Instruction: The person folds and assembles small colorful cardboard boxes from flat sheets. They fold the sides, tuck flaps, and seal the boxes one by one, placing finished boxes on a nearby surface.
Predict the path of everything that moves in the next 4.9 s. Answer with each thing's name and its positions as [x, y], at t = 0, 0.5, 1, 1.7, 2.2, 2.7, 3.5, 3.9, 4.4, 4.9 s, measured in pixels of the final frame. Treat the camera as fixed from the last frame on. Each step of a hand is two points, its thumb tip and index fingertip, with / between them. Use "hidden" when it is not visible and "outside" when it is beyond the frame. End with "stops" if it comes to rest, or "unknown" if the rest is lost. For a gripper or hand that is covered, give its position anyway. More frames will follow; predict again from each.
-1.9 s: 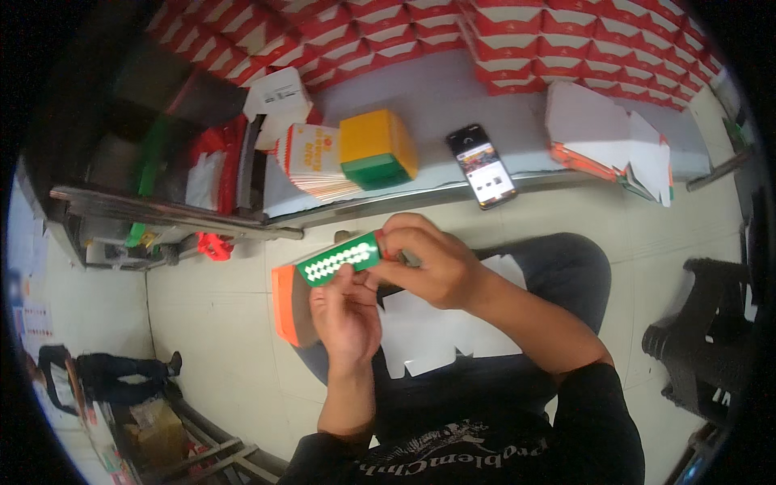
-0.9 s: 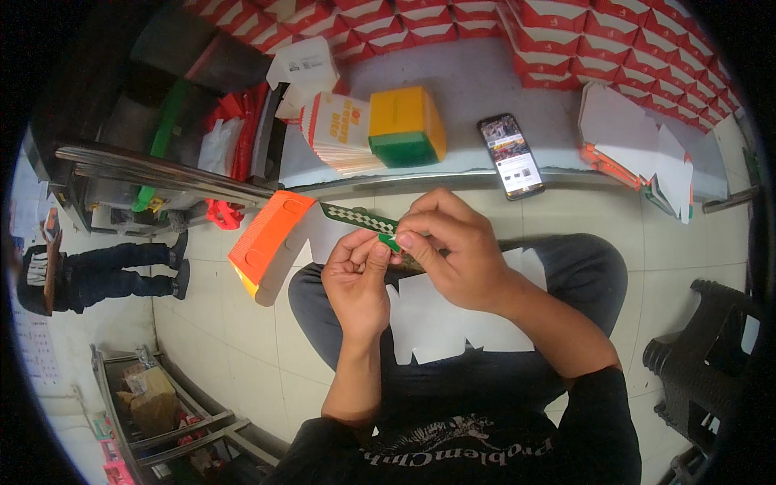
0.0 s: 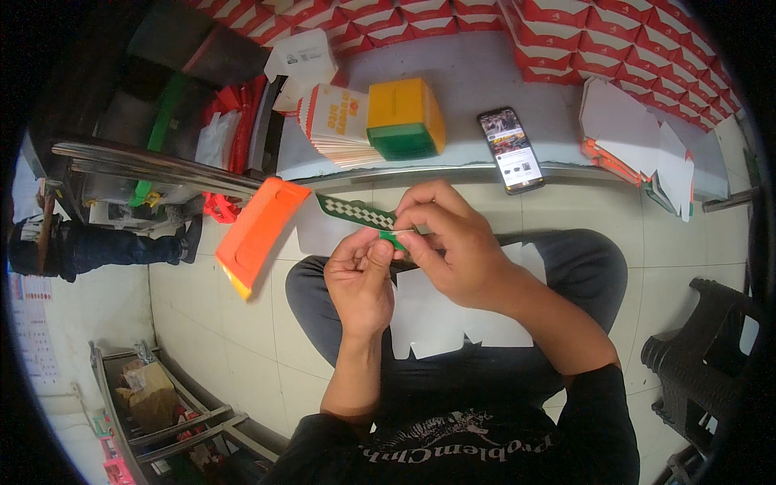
colorful cardboard burger box: [306, 221] [304, 226] [295, 240] [324, 216] [431, 313] [419, 327] [395, 271] [429, 121] [378, 112] [385, 115]
colorful cardboard burger box: [463, 313] [463, 313] [463, 313] [463, 313] [463, 313] [463, 313] [463, 313] [463, 313] [463, 313] [419, 313]
left hand: [383, 250]/[373, 227] [381, 250]/[376, 231] [373, 250]/[374, 228] [354, 259]/[341, 244] [369, 285]/[373, 279] [369, 254]/[381, 272] [339, 252]/[311, 236] [388, 257]/[361, 243] [517, 344]/[524, 317] [483, 321]/[490, 306]
right hand: [407, 238]/[405, 229] [405, 246]/[406, 234] [397, 261]/[397, 245] [389, 274]/[389, 233] [407, 270]/[426, 247] [398, 236]/[420, 259] [403, 216]/[391, 228] [408, 156]/[410, 155] [373, 128]/[377, 87] [431, 129]/[426, 83]

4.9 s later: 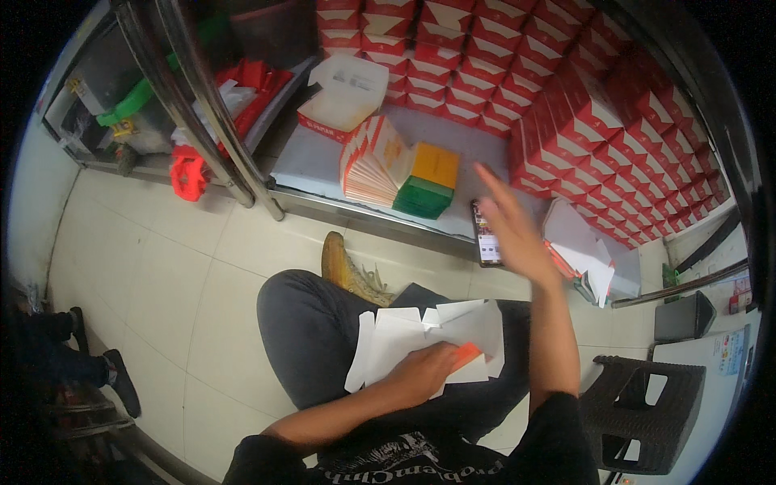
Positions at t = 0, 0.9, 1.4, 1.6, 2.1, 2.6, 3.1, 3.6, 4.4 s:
colorful cardboard burger box: [424, 342] [370, 279] [350, 291] [365, 273] [378, 306] [354, 297] [368, 283] [389, 303] [389, 280]
left hand: [449, 362]/[454, 351] [412, 340]/[392, 303] [416, 339]/[415, 309] [411, 326]/[414, 306] [436, 314]/[422, 292] [412, 312]/[399, 288] [366, 294]/[345, 262] [402, 307]/[386, 302] [430, 308]/[427, 299]
right hand: [485, 204]/[482, 169] [432, 352]/[439, 343] [437, 336]/[448, 322] [438, 330]/[450, 316] [444, 329]/[455, 312] [434, 340]/[442, 324] [432, 339]/[444, 334] [463, 327]/[481, 306] [460, 312]/[464, 300]

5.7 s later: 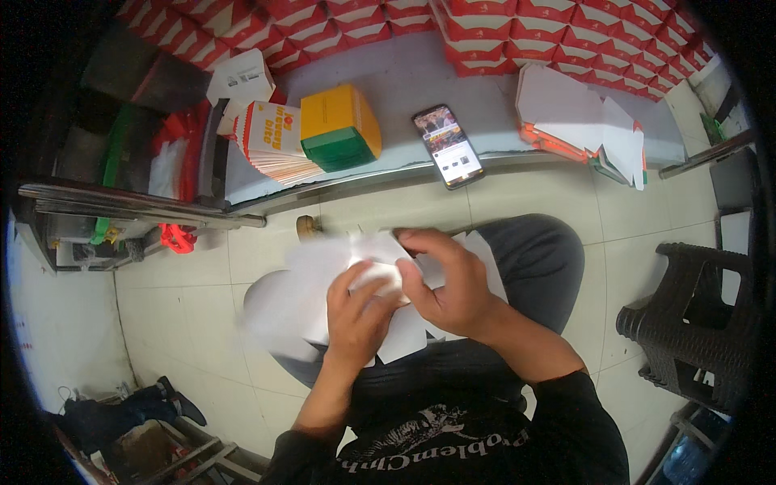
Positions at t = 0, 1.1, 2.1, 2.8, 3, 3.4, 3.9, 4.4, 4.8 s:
colorful cardboard burger box: [330, 285] [332, 260] [314, 260] [311, 269] [310, 264] [311, 271] [323, 278] [330, 300] [339, 317]
left hand: [396, 301]/[387, 287] [367, 280]/[367, 268] [372, 285]/[362, 270] [371, 289]/[363, 276] [374, 285]/[364, 272] [367, 286]/[352, 269] [328, 295]/[314, 263] [377, 276]/[373, 258] [376, 280]/[367, 264]
right hand: [396, 281]/[397, 253] [390, 275]/[385, 260] [386, 274]/[385, 262] [387, 284]/[385, 271] [387, 279]/[385, 266] [380, 297]/[375, 286] [408, 293]/[397, 283] [403, 280]/[399, 263] [397, 267]/[394, 256]

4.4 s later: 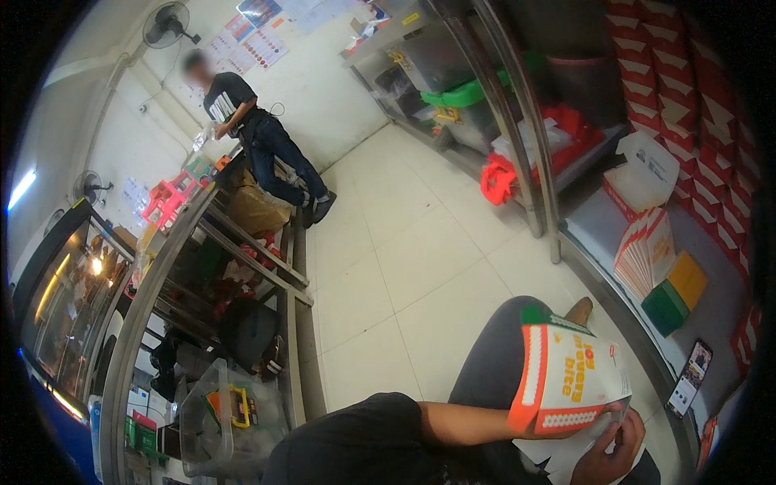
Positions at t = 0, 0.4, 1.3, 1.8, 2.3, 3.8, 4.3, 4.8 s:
colorful cardboard burger box: [572, 376] [565, 392] [586, 381] [622, 377] [609, 357] [635, 380] [638, 373] [611, 366]
left hand: [607, 402]/[614, 388] [603, 402]/[611, 387] [592, 409]/[601, 395] [597, 396]/[609, 380] [564, 303]/[575, 308] [617, 423]/[633, 401] [603, 432]/[605, 425] [617, 367]/[626, 367]
right hand: [618, 423]/[629, 413] [618, 411]/[626, 404] [614, 410]/[623, 403] [608, 415]/[657, 386] [596, 420]/[638, 389] [636, 417]/[647, 412] [624, 433]/[659, 414] [609, 425]/[620, 416]

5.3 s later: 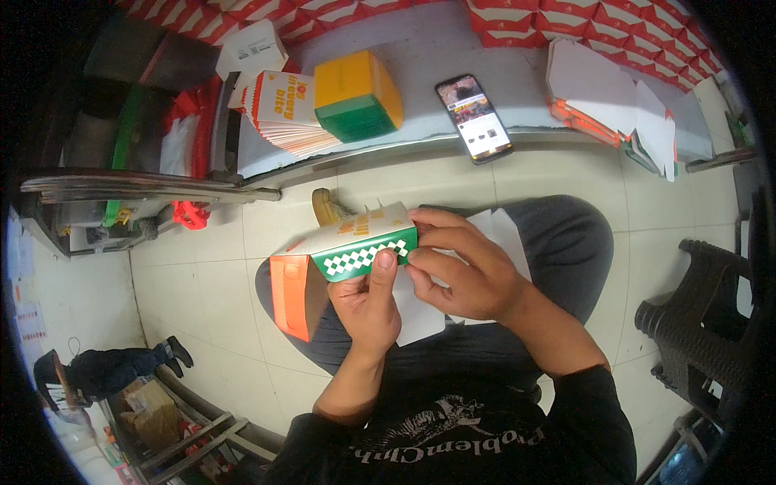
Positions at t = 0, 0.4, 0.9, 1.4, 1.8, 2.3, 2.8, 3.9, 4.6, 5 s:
colorful cardboard burger box: [339, 261] [331, 271] [315, 255] [323, 247] [392, 251] [426, 326] [420, 285] [332, 96] stops
colorful cardboard burger box: [429, 310] [429, 310] [429, 310] [429, 310] [429, 310] [429, 310] [429, 310] [429, 310] [386, 298] [284, 252]
left hand: [382, 256]/[385, 241] [394, 258]/[393, 244] [396, 251]/[385, 240] [378, 254]/[372, 239] [343, 277]/[326, 238] [381, 267]/[394, 274] [401, 277]/[401, 290] [503, 316]/[504, 273] [440, 310]/[440, 288] [324, 309]/[307, 263]
right hand: [416, 267]/[419, 252] [420, 258]/[415, 236] [418, 248]/[412, 236] [413, 264]/[414, 224] [425, 291]/[430, 252] [418, 258]/[443, 272] [439, 220]/[438, 231] [316, 118]/[331, 63] [491, 272]/[494, 183] [417, 308]/[403, 298]

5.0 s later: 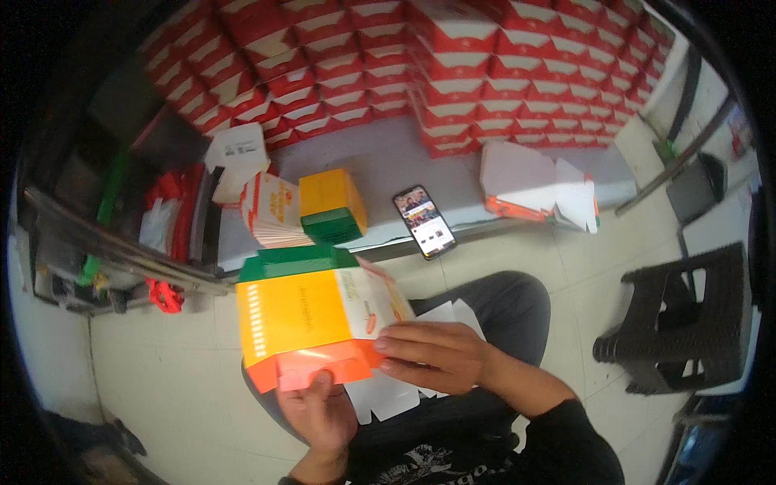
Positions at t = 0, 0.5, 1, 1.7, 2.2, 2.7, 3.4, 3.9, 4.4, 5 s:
colorful cardboard burger box: [325, 318] [386, 301] [300, 303] [315, 325] [318, 312] [320, 313] [326, 317] [341, 290] [348, 322] [355, 301]
left hand: [328, 375]/[309, 341] [382, 365]/[337, 336] [353, 353]/[330, 331] [336, 337]/[332, 325] [349, 331]/[343, 317] [348, 334]/[343, 321] [353, 331]/[340, 316] [331, 331]/[293, 310] [318, 332]/[301, 343] [344, 328]/[332, 319]
right hand: [401, 370]/[391, 361] [401, 364]/[410, 350] [379, 357]/[371, 339] [368, 341]/[354, 325] [369, 321]/[364, 313] [370, 323]/[367, 313] [369, 339]/[366, 323] [372, 343]/[375, 317] [373, 340]/[364, 314] [377, 325]/[376, 315]

